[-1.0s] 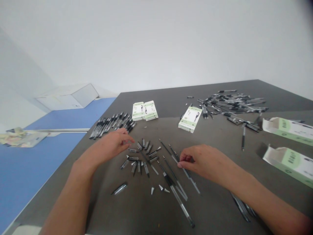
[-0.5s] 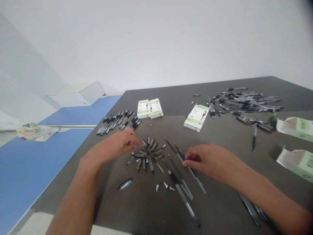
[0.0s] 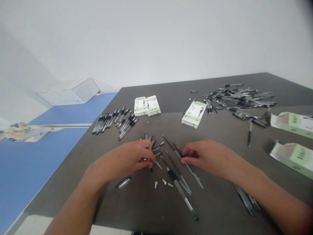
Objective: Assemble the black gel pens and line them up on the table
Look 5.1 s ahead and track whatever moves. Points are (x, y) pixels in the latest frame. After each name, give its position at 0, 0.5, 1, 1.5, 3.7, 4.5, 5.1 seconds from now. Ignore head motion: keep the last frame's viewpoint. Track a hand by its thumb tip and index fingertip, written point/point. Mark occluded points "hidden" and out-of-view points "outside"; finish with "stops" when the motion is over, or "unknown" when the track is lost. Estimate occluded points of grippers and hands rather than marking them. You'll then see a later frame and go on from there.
clear pen barrel with black grip: (182, 194) (182, 194) (182, 194) (182, 194) (187, 178) (147, 142) (147, 138)
black ink refill: (188, 166) (188, 166) (189, 162) (192, 161) (197, 145) (186, 125) (197, 143)
left hand: (150, 162)/(153, 168) (157, 158)/(159, 160) (169, 188)/(171, 192) (173, 197)/(176, 201) (181, 175)/(186, 173) (155, 128)/(156, 127) (162, 139)/(159, 139)
right hand: (184, 158)/(185, 159) (188, 164)/(185, 157) (189, 164)/(185, 152) (191, 164)/(193, 163) (200, 155)/(201, 156) (186, 138)/(185, 134) (181, 147)/(180, 144)

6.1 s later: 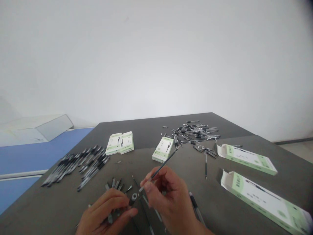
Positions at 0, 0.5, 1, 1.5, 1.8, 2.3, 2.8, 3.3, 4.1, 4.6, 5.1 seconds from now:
clear pen barrel with black grip: (125, 208) (141, 213) (142, 214) (141, 210) (142, 207) (132, 193) (106, 166) (98, 171) (83, 167) (87, 165) (92, 163)
black ink refill: (158, 170) (173, 171) (179, 174) (165, 175) (149, 182) (135, 171) hidden hidden hidden hidden hidden
right hand: (143, 185)/(145, 183) (152, 191)/(156, 191) (152, 198)/(154, 197) (150, 194)/(149, 196) (145, 197)/(135, 192) (162, 164)/(161, 150) (165, 162)/(166, 154) (171, 175)/(172, 172) (147, 215)/(143, 207) (135, 187)/(135, 188) (135, 187)/(135, 190)

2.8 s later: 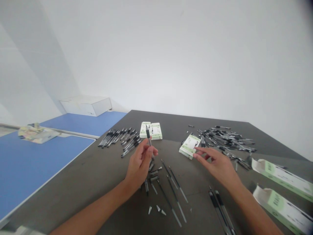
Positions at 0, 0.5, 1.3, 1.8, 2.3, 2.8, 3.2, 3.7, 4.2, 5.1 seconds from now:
clear pen barrel with black grip: (150, 143) (144, 145) (137, 138) (139, 138) (141, 137) (167, 168) (174, 180) (174, 179) stops
silver cone pen tip: (160, 168) (160, 168) (160, 168) (160, 169) (159, 168) (185, 157) (189, 159) (184, 159) (185, 160) (183, 166)
left hand: (151, 148)/(152, 139) (147, 148)/(146, 152) (138, 136)/(141, 149) (137, 137)/(142, 149) (138, 139)/(142, 151) (165, 168)/(161, 184) (173, 181)/(169, 196) stops
right hand: (196, 155)/(194, 149) (198, 167)/(197, 167) (177, 190)/(172, 184) (163, 168)/(162, 169) (164, 167)/(163, 170) (183, 156)/(181, 162) (189, 161)/(187, 163) (186, 160)/(181, 156) (187, 160)/(182, 158) (185, 164)/(178, 163)

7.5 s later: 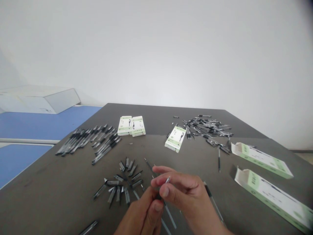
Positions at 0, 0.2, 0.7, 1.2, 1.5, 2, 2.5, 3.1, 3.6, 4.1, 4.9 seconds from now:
clear pen barrel with black grip: (159, 196) (158, 194) (157, 188) (118, 148) (106, 140) (107, 136) (148, 170) (155, 183) (156, 184) (161, 187) (131, 146)
silver cone pen tip: (168, 181) (164, 178) (163, 175) (118, 132) (106, 126) (107, 125) (159, 162) (169, 178) (169, 181) hidden hidden
clear pen cap with black clip: (137, 183) (137, 183) (137, 183) (137, 183) (137, 183) (138, 180) (165, 165) (178, 173) (175, 181) (172, 186) (140, 139)
left hand: (169, 215)/(171, 201) (161, 203)/(172, 197) (159, 194)/(163, 205) (121, 148)/(128, 153) (109, 138)/(115, 148) (106, 137)/(114, 149) (145, 172)/(147, 183) (150, 188)/(160, 183) (152, 188)/(162, 182) (155, 193)/(164, 187) (131, 152)/(132, 148)
right hand: (160, 188)/(154, 183) (162, 182)/(151, 180) (161, 179)/(154, 176) (164, 170)/(162, 167) (156, 197)/(151, 190) (142, 183)/(141, 182) (164, 170)/(166, 164) (182, 178)/(176, 172) (180, 184)/(173, 178) (177, 190)/(170, 184) (196, 165)/(189, 139)

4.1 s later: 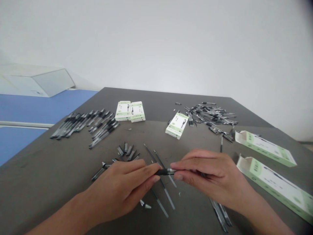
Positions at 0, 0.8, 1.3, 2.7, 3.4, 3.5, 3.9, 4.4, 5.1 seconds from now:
clear pen barrel with black grip: (159, 172) (129, 130) (112, 135) hidden hidden hidden hidden hidden hidden
clear pen cap with black clip: (173, 172) (138, 123) (117, 133) hidden hidden hidden hidden hidden hidden
green and white pen box: (177, 125) (177, 125) (177, 125) hidden (166, 139) (161, 153) (155, 161) (152, 182) (149, 190)
left hand: (153, 178)/(163, 172) (128, 137)/(130, 133) (114, 138)/(110, 137) (117, 126)/(108, 130) (156, 168)/(152, 139) (170, 202)/(166, 142) (161, 193)/(160, 159) (155, 206)/(147, 185) (150, 211)/(139, 188)
right hand: (177, 176)/(170, 170) (201, 151)/(193, 124) (179, 152)/(173, 138) unknown

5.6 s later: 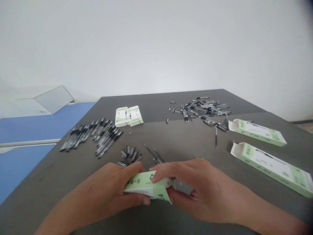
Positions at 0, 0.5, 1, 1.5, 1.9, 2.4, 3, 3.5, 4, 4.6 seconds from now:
green and white pen box: (146, 186) (141, 193) (141, 194) (138, 201) (142, 206) (139, 205) (126, 219) outside (137, 232) (138, 219)
left hand: (148, 200)/(139, 185) (145, 210)/(135, 192) (147, 207)/(140, 186) (147, 205)/(137, 189) (144, 215)/(139, 195) (145, 211)/(140, 196) outside/(138, 217) outside outside outside/(153, 205)
right hand: (172, 190)/(151, 183) (167, 196)/(165, 193) (174, 185)/(164, 181) (177, 188)/(168, 189) (172, 194)/(159, 180) (171, 189)/(165, 186) outside/(153, 207) outside outside (196, 191)/(181, 184)

